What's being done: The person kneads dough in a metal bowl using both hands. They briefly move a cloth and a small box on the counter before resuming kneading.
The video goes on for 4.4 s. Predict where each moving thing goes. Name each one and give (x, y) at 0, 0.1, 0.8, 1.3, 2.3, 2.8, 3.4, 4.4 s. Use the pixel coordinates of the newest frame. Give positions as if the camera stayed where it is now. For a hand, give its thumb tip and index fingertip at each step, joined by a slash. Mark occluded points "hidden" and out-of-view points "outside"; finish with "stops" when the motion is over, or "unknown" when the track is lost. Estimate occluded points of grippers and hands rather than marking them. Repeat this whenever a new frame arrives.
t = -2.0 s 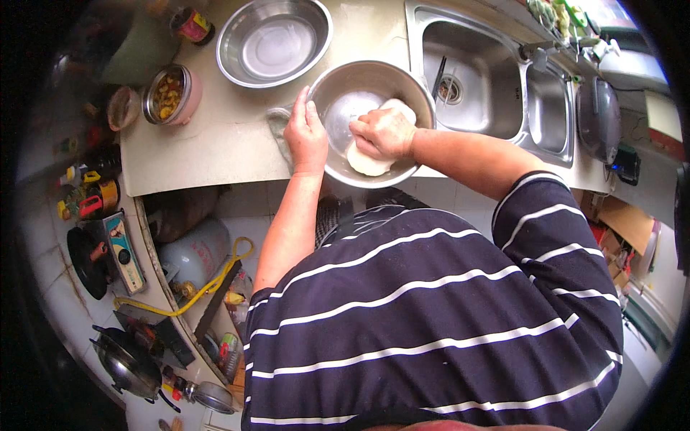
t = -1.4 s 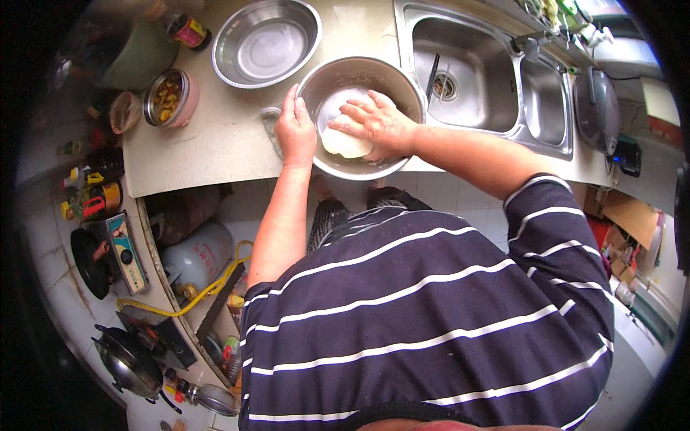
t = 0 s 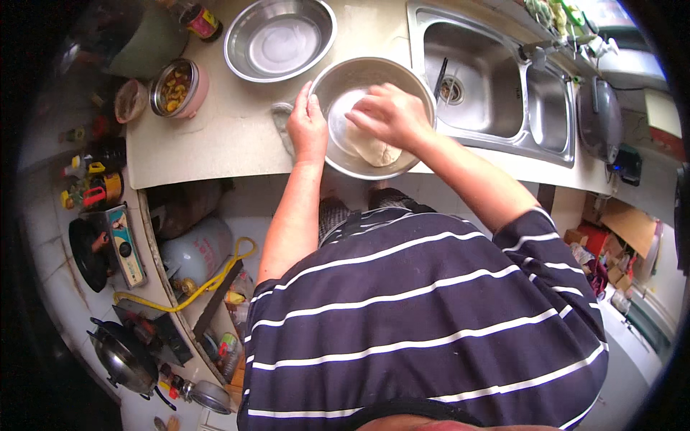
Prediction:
white dough: (375, 142) (374, 141) (362, 135) (361, 134) (388, 133) (363, 123) (385, 132) (364, 120)
right hand: (344, 111)/(353, 103) (359, 126)/(365, 116) (337, 128)/(348, 115) (327, 122)/(335, 109) (354, 148)/(353, 129) (325, 109)/(337, 107) (349, 150)/(353, 139) (319, 135)/(326, 127)

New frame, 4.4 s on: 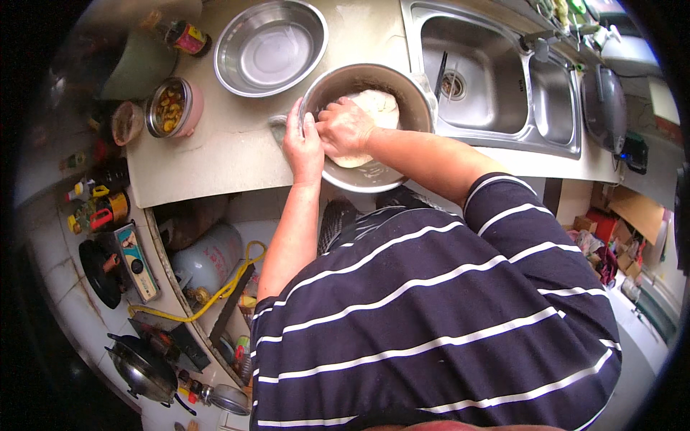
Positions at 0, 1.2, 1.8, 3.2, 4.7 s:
white dough: (364, 126) (363, 128) (367, 124) (366, 129) (341, 126)
left hand: (308, 114)/(301, 100) (310, 114)/(302, 99) (312, 115)/(305, 99) (308, 110)/(303, 94) (302, 129)/(296, 115)
right hand: (319, 144)/(327, 135) (315, 123)/(327, 120) (323, 142)/(331, 136) (356, 137)/(346, 114) (338, 111)/(338, 82)

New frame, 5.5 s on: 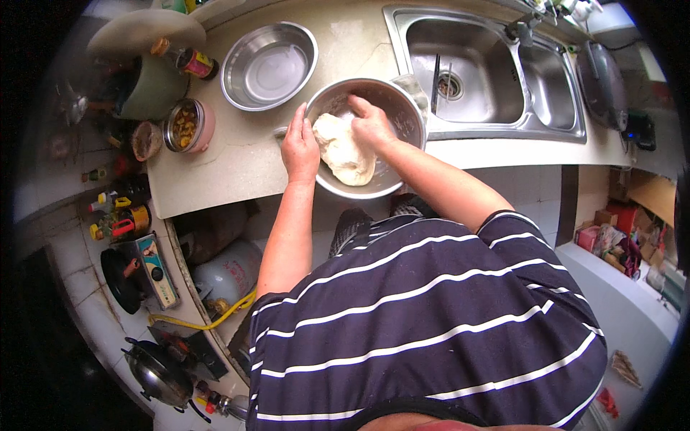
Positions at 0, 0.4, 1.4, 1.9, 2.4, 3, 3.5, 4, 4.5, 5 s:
white dough: (345, 149) (343, 152) (342, 150) (343, 149) (342, 151) (343, 151) (343, 148) (346, 149) (355, 131) (354, 135)
right hand: (355, 121)/(350, 98) (340, 126)/(335, 101) (335, 117)/(328, 102) (337, 116)/(333, 104) (332, 120)/(330, 112) (333, 123)/(328, 110) (344, 113)/(345, 91) (330, 146)/(336, 118) (348, 121)/(350, 105) (343, 119)/(341, 108)

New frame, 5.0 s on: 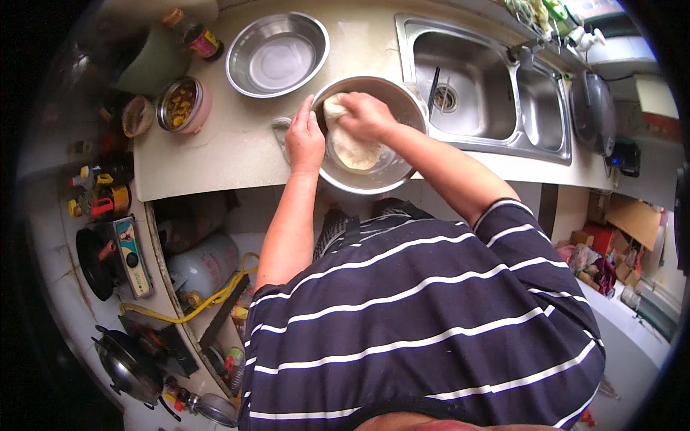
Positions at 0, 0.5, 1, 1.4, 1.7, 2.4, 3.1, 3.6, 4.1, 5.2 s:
white dough: (351, 135) (367, 149) (365, 144) (365, 151) (363, 147) (367, 152) (360, 144) (377, 156) (361, 136) (386, 150)
right hand: (343, 117)/(342, 106) (350, 134)/(357, 124) (359, 139)/(361, 121) (338, 130)/(341, 121) (339, 119)/(346, 114) (358, 136)/(365, 130) (330, 123)/(337, 116) (357, 172)/(350, 150) (327, 117)/(340, 115) (359, 174)/(355, 156)

